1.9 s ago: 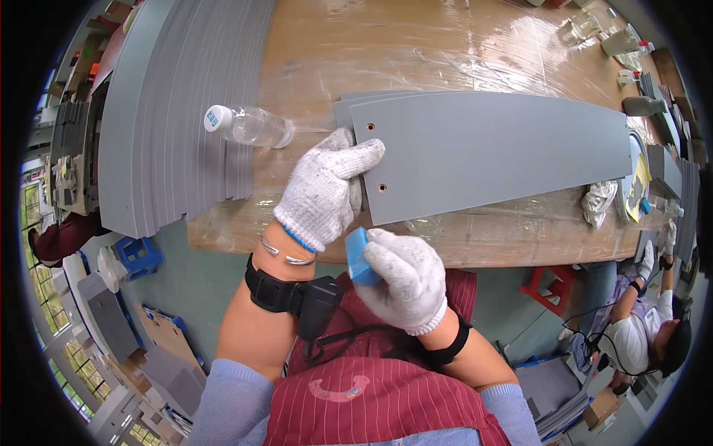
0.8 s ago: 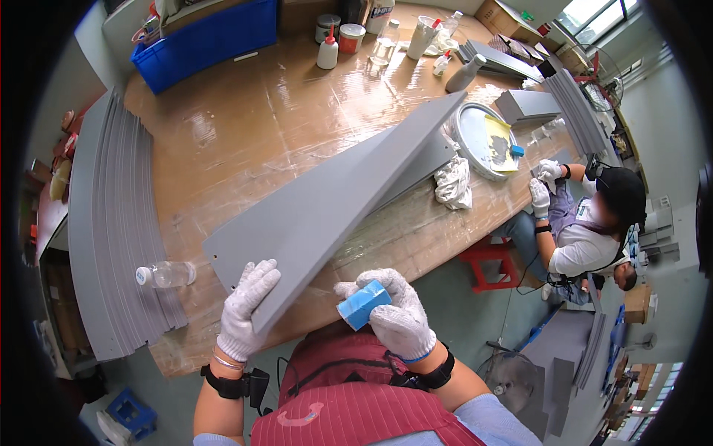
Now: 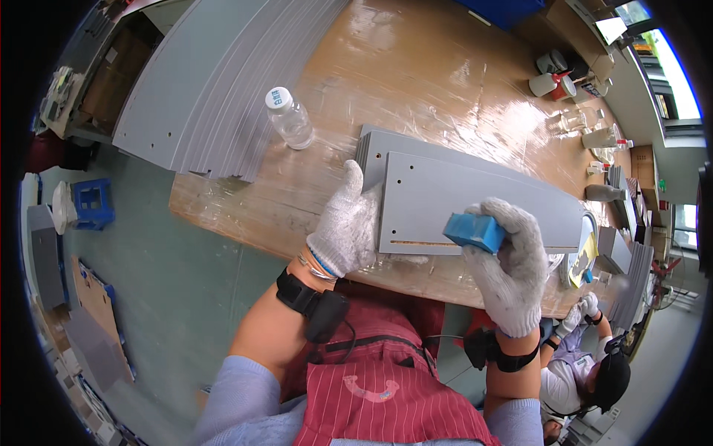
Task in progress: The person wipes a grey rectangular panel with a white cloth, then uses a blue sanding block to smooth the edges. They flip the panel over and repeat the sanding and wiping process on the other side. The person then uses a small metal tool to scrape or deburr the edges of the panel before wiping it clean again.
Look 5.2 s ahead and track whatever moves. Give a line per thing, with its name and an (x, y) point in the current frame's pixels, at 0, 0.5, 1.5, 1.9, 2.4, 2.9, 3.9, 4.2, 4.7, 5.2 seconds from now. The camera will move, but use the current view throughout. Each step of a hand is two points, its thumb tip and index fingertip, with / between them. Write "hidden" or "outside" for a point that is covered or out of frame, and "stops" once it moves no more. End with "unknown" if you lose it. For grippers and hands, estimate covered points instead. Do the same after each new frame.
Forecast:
grey panel with drilled holes: (490, 201) (508, 212) (528, 210) (529, 203) (509, 198) (486, 211) (447, 218) (431, 209) (426, 198) (448, 200)
blue sanding block: (474, 232) (407, 137) (417, 132) (418, 125) (426, 117) (553, 180) (588, 218) (584, 260) (581, 265) (579, 267)
left hand: (349, 157)/(414, 169) (350, 157)/(428, 173) (424, 198)/(424, 185) (426, 194)/(426, 180) (415, 182)/(417, 169) (376, 184)/(375, 165) (320, 169)/(316, 153) (300, 162)/(294, 148) (292, 155)/(292, 144) (319, 161)/(317, 149)
right hand: (467, 248)/(484, 206) (405, 157)/(406, 123) (415, 142)/(422, 111) (417, 128)/(425, 109) (425, 125)/(432, 110) (550, 181)/(552, 175) (584, 218)/(581, 214) (572, 264)/(572, 256) (568, 266)/(572, 266) (559, 267)/(571, 268)

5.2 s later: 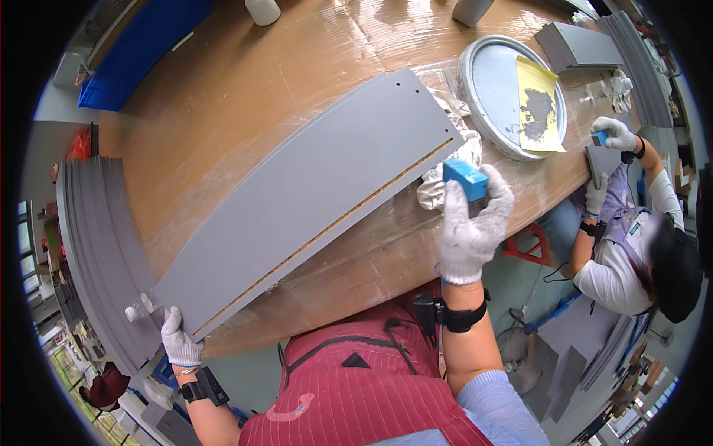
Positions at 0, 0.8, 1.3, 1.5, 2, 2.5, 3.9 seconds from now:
grey panel with drilled holes: (312, 195) (281, 219) (243, 252) (218, 272) (242, 252) (303, 200) (271, 205)
blue sanding block: (466, 180) (345, 253) (266, 310) (218, 343) (213, 349) (506, 211) (522, 141)
white cloth: (451, 162) (451, 162) (451, 162) (451, 162) (451, 162) (451, 162) (235, 266)
left hand: (174, 307)/(175, 293) (176, 297)/(185, 280) (169, 291)/(182, 274) (166, 294)/(173, 283) (166, 289)/(183, 273) (165, 296)/(180, 277) (196, 307)/(195, 285)
right hand: (449, 188)/(480, 168) (344, 250)/(372, 234) (279, 301)/(288, 292) (236, 336)/(220, 333) (233, 344)/(211, 341) (497, 205)/(525, 194) (260, 310)/(236, 289)

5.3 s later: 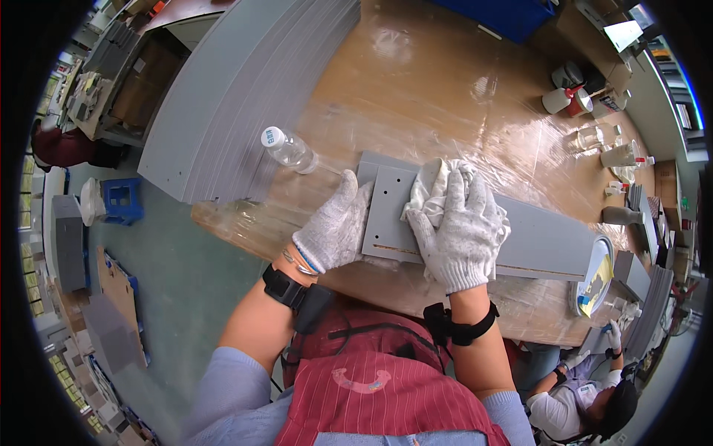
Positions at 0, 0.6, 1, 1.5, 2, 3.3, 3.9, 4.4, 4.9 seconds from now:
grey panel with drilled holes: (515, 234) (486, 229) (524, 238) (483, 228) (505, 234) (504, 225) (542, 26) (332, 68) (250, 40)
white cloth: (440, 195) (380, 225) (428, 232) (355, 301) (453, 214) (544, 296) stops
left hand: (348, 169)/(399, 179) (324, 164)/(372, 187) (333, 160)/(407, 179) (326, 159)/(400, 184) (368, 233)/(385, 183) (442, 253)/(434, 187) (266, 152)/outside (192, 179)/(212, 138) (175, 132)/(167, 112)
right hand: (420, 211)/(460, 170) (352, 235)/(340, 212) (453, 202)/(458, 174) (368, 296)/(356, 278) (416, 192)/(421, 173) (579, 262)/(610, 228) (602, 185)/(600, 154) outside/(365, 7) (298, 19)/(313, 24)

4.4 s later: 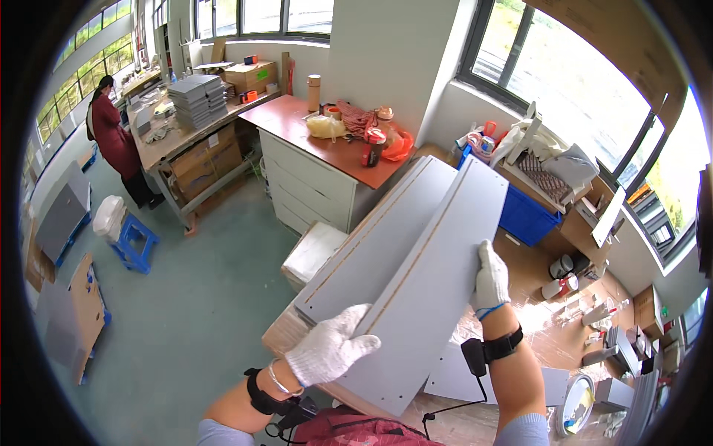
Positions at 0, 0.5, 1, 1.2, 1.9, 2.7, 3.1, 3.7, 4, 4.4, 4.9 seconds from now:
grey panel with drilled holes: (435, 279) (394, 240) (379, 234) (383, 229) (391, 209) (391, 209) (391, 209) (391, 209) (391, 209) hidden hidden
grey panel with drilled holes: (474, 379) (474, 379) (474, 379) (474, 379) (503, 382) (487, 386) (529, 387) (543, 382) stops
white cloth: (538, 424) (538, 424) (538, 424) (538, 424) (529, 421) (561, 383) (581, 423) (563, 403) stops
small metal scraper blade: hidden hidden hidden hidden hidden hidden (570, 388) (558, 388) stops
left hand: (378, 340)/(376, 312) (331, 287)/(323, 265) (297, 272)/(295, 253) (293, 258)/(290, 237) (412, 352)/(400, 329) (402, 342)/(378, 332) (473, 370)/(478, 346) (519, 387)/(523, 362) stops
right hand: (485, 240)/(469, 245) (431, 241)/(431, 242) (354, 300)/(380, 284) (378, 316)/(391, 296) (520, 429)/(530, 422) (553, 387)/(560, 382) (571, 434)/(579, 424) (556, 385)/(559, 384) (545, 397)/(546, 397) stops

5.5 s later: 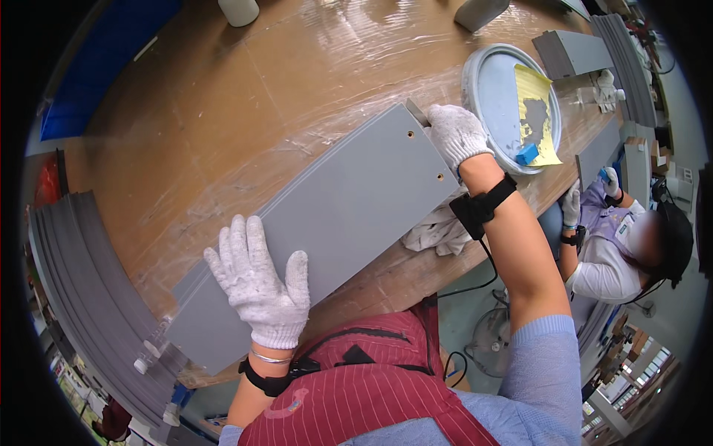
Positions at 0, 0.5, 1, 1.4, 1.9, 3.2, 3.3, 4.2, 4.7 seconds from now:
small metal scraper blade: (418, 114) (479, 85) (376, 147) (391, 148) (395, 130) (421, 156) (437, 151) (456, 183) (451, 189)
right hand: (433, 127)/(436, 123) (476, 102)/(477, 97) (390, 169)/(392, 154) (408, 181)/(399, 147) (409, 153)/(414, 117) (420, 188)/(424, 157) (432, 177)/(440, 146) (442, 208)/(455, 178) (443, 212)/(456, 184)

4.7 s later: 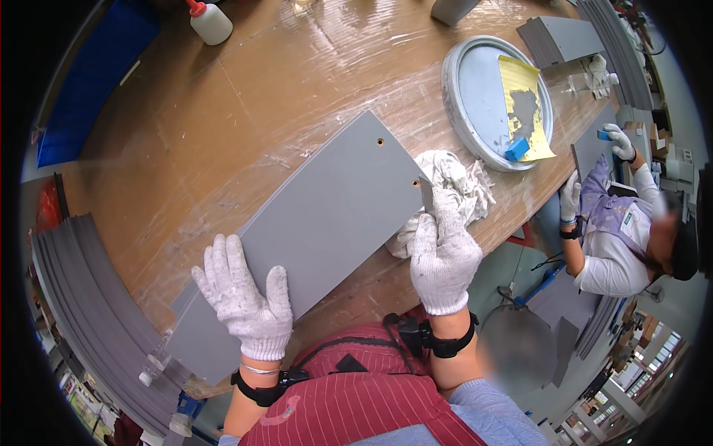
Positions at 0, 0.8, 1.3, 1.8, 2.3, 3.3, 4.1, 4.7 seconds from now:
small metal scraper blade: (427, 196) (424, 182) (417, 184) (396, 214) (452, 200) (438, 210) (342, 205) (389, 158)
right hand: (425, 218)/(437, 188) (426, 204)/(434, 172) (418, 210)/(425, 178) (410, 231)/(414, 199) (447, 225)/(459, 194) (444, 231)/(453, 198) (367, 225)/(365, 207) (398, 183)/(398, 157)

